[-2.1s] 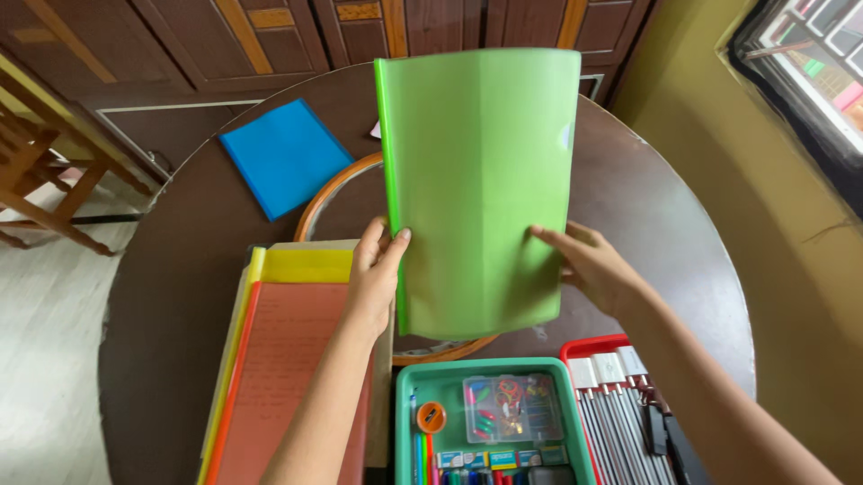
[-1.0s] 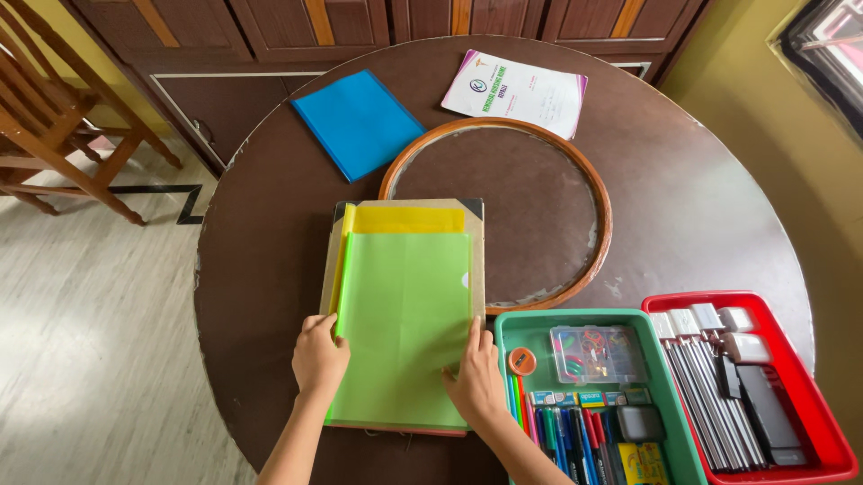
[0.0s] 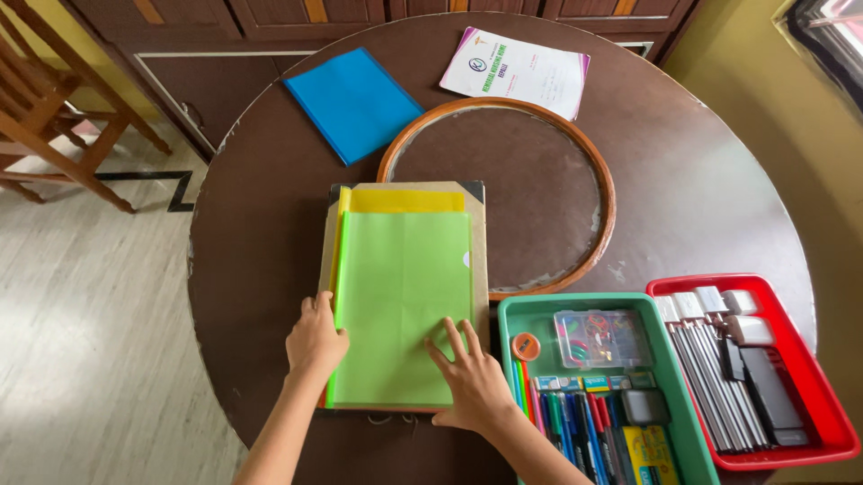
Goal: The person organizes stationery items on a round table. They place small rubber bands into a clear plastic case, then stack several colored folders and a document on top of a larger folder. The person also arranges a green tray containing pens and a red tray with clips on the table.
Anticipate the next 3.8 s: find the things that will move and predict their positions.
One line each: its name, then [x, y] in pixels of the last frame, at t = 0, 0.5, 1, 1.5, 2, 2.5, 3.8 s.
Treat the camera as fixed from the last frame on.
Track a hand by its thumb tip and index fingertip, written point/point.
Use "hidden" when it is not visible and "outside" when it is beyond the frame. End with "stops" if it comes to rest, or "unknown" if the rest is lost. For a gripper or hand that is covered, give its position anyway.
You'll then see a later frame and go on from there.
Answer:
green plastic folder: [405, 307] [430, 291] stops
white nursing home booklet: [516, 74] [516, 74] [516, 74] [516, 74] [463, 6] outside [371, 208]
left hand: [339, 327]/[323, 294] [455, 235]/[447, 201] [459, 238]/[449, 204] [465, 248]/[454, 214] [453, 234]/[454, 223] [462, 234]/[453, 196] [392, 279]/[401, 264]
right hand: [436, 421]/[429, 339] [441, 366]/[445, 336] [485, 170]/[487, 164] [463, 98]/[468, 72] [476, 97]/[478, 78] [510, 35]/[493, 13] [370, 250]/[378, 258]

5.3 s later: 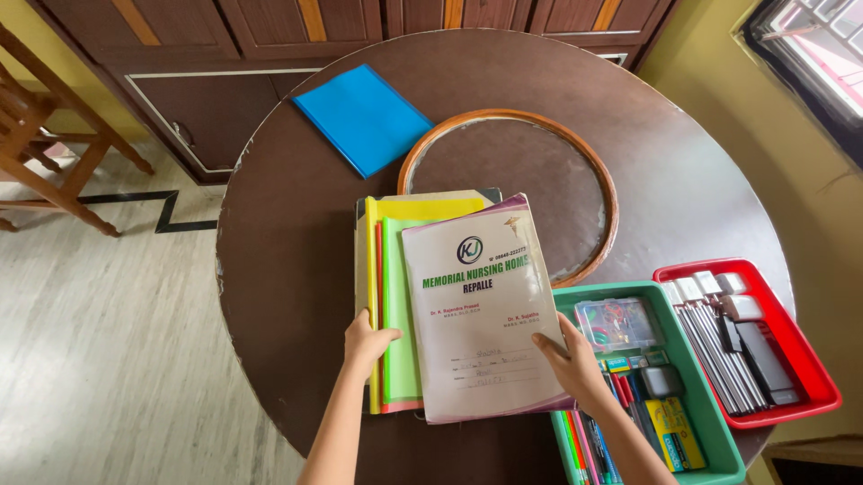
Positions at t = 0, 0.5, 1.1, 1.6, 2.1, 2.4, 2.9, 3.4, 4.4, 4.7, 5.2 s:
green plastic folder: [398, 307] [336, 271] [429, 257] [440, 305] [452, 313] [448, 313] [441, 316] stops
red plastic folder: [380, 296] [335, 381] [516, 267] [443, 400] [452, 410] [373, 267] hidden hidden hidden hidden hidden
yellow plastic folder: [418, 210] [319, 151] [395, 107] [425, 206] stops
white nursing home booklet: [483, 313] [484, 292] [411, 397] hidden hidden hidden hidden hidden hidden hidden hidden
blue plastic folder: [363, 117] [363, 117] [363, 117] [363, 117] [363, 117] [363, 117] [363, 117] [363, 117] [367, 111] [369, 115] [356, 88]
left hand: [399, 333]/[380, 316] [282, 308]/[263, 296] [361, 300]/[335, 270] [384, 328]/[356, 303] [386, 327]/[373, 302] [386, 339]/[372, 306] [382, 338]/[360, 309] [352, 216]/[332, 211] [357, 171]/[338, 164] [346, 173]/[340, 168] [331, 122]/[325, 105]
right hand: [537, 335]/[540, 313] [528, 316]/[537, 296] [482, 331]/[490, 308] [499, 324]/[504, 325] [513, 323]/[518, 317] [500, 325]/[509, 315] [475, 322]/[494, 278] [438, 283]/[449, 253] stops

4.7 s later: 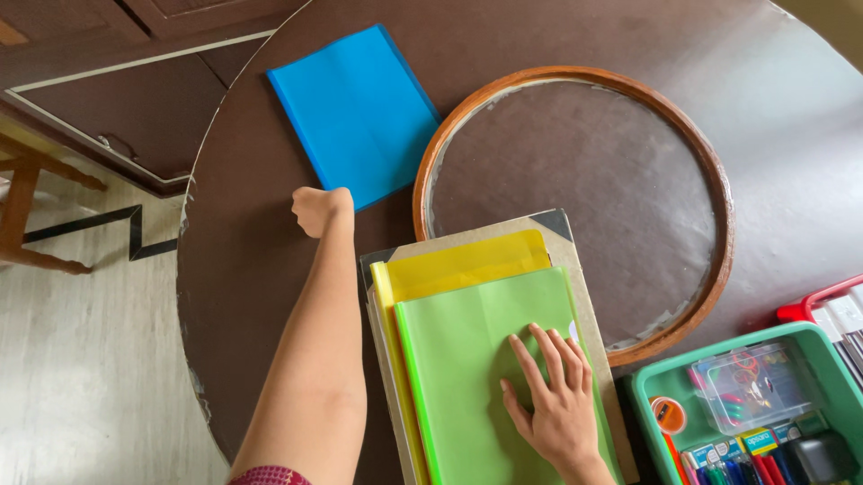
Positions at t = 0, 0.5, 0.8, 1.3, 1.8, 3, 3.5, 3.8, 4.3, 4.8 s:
green plastic folder: [496, 391] [496, 391] [496, 391] [496, 391] [496, 391] [496, 391] [496, 391] [496, 391] [496, 391] outside
yellow plastic folder: [464, 265] [464, 265] [464, 265] [464, 265] [464, 265] [464, 265] [464, 265] [464, 265] [494, 258] [499, 265]
blue plastic folder: [355, 116] [331, 94] [307, 152] [568, 462] [566, 462] [541, 451] [527, 441] [525, 441] [525, 441] [521, 427]
left hand: [340, 204]/[330, 201] [303, 159]/[287, 129] [282, 290]/[253, 232] outside/[432, 460] [436, 467]/[412, 432] [450, 478]/[418, 443] [453, 479]/[421, 449] [462, 357]/[435, 314] [479, 292]/[453, 243] [503, 303]/[467, 245]
right hand: [506, 382]/[516, 337] [509, 380]/[517, 335] [509, 384]/[521, 340] [657, 398]/[606, 373] [622, 438]/[628, 390] outside/[507, 413] [557, 445]/[614, 365] outside/[548, 474] outside outside

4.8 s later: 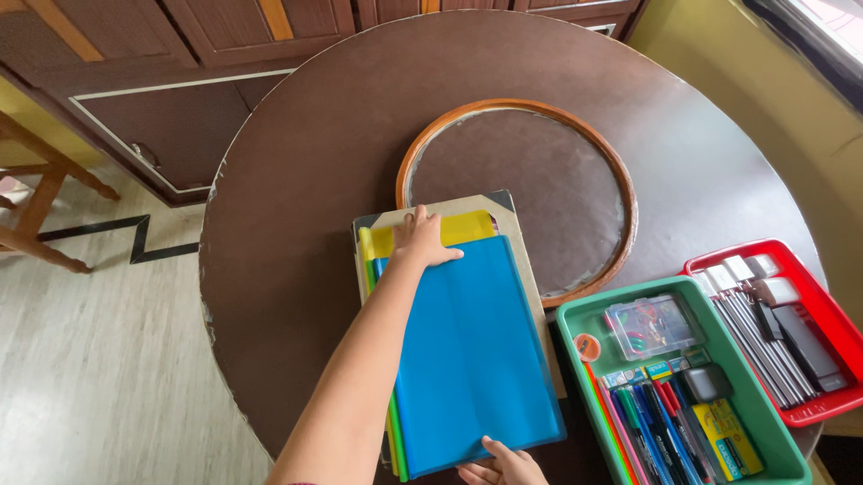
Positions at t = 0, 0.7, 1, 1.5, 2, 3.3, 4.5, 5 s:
green plastic folder: [396, 424] [369, 389] [369, 389] [369, 389] [374, 383] [431, 393] [440, 384] [443, 382]
red plastic folder: hidden hidden hidden hidden hidden [421, 355] [455, 339] [457, 343]
yellow plastic folder: [458, 229] [445, 232] [428, 233] [428, 233] [428, 233] [428, 233] [428, 233] [423, 334]
blue plastic folder: [468, 350] [465, 353] [466, 348] [467, 347] [480, 339] [512, 328] [514, 334] [517, 337]
left hand: [460, 259]/[436, 217] [435, 255]/[402, 219] [382, 369]/[383, 347] [389, 392]/[386, 368] [386, 384]/[389, 361] [410, 400]/[385, 362] [429, 390]/[419, 374] [413, 396]/[391, 367]
right hand: [489, 442]/[484, 446] [488, 439]/[479, 451] [461, 399]/[476, 383] [394, 392]/[441, 348] [406, 372]/[440, 327] [462, 357]/[472, 371] [455, 358]/[474, 377] [452, 358]/[475, 381]

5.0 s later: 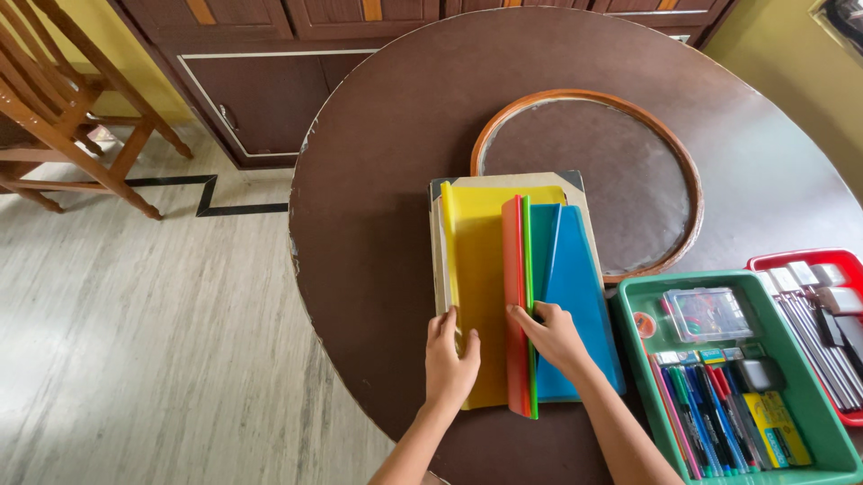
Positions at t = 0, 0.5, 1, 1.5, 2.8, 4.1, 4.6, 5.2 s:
green plastic folder: [530, 290] [519, 250] hidden hidden hidden [534, 277] [515, 274] [500, 276]
red plastic folder: [515, 294] hidden hidden hidden hidden hidden [583, 254] [482, 277]
yellow plastic folder: [479, 290] [509, 270] [513, 280] [516, 281] [562, 273] [519, 285] [498, 282] [471, 278]
white nursing home booklet: hidden [467, 277] [476, 286] [479, 285] [527, 280] [440, 269] stops
blue plastic folder: [572, 294] [569, 292] [573, 291] [570, 292] [585, 278] [567, 280] [556, 283] [547, 281]
left hand: [473, 332]/[454, 308] [514, 332]/[517, 311] [446, 307]/[432, 297] [456, 307]/[455, 294] [454, 325]/[448, 314] [455, 321]/[445, 293] [504, 325]/[484, 286] [474, 324]/[467, 293]
right hand: [510, 305]/[527, 331] [515, 295]/[526, 325] [511, 302]/[519, 326] [514, 301]/[521, 327] [558, 296]/[558, 304] [525, 298]/[530, 301] [513, 303]/[520, 312] [490, 313]/[510, 306]

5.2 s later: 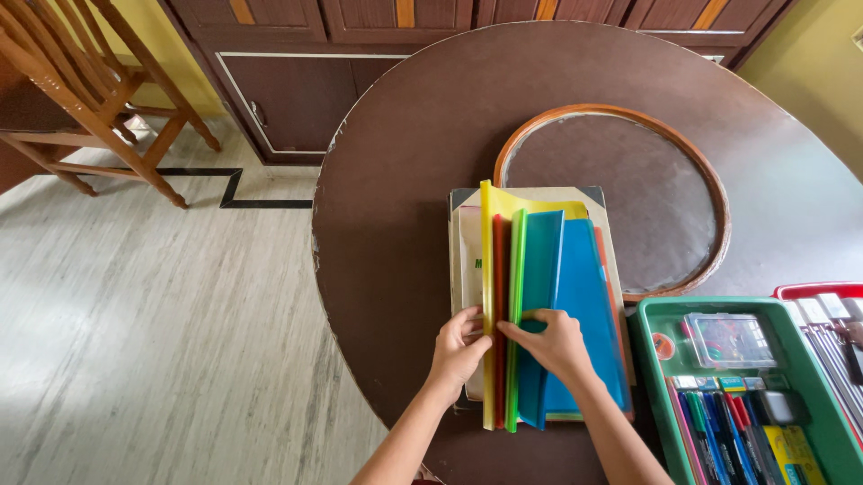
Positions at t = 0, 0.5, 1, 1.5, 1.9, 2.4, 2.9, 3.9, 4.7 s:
green plastic folder: [518, 290] [581, 298] [544, 327] [494, 302] [464, 406] [459, 343] [453, 271] [566, 283] [480, 262]
red plastic folder: [500, 290] [555, 318] [503, 325] [608, 288] [602, 287] [595, 295] [680, 295] [585, 279] [499, 260]
yellow plastic folder: [488, 290] [499, 311] [472, 275] [472, 275] [515, 218] [511, 223] [574, 204] [583, 261] [603, 272]
blue plastic folder: [566, 299] [603, 305] [587, 315] [560, 320] [528, 329] [522, 335] [553, 302] [567, 317] [582, 316]
large beige cardboard folder: [546, 194] [546, 194] [546, 194] [546, 194] [538, 185] [542, 177] [633, 127] [665, 209] [686, 224]
left hand: [489, 337]/[483, 305] [465, 338]/[454, 307] [497, 344]/[482, 324] [484, 322]/[472, 313] [490, 323]/[437, 304] [479, 299]/[442, 300] [491, 291]/[458, 265] [517, 311]/[467, 239] [508, 309]/[480, 258]
right hand: [505, 327]/[525, 322] [568, 330]/[562, 336] [550, 338]/[550, 335] [521, 341]/[513, 367] [577, 338]/[622, 323] [565, 351]/[593, 354] [591, 342]/[632, 324] [585, 351]/[654, 304] [617, 341]/[666, 317]

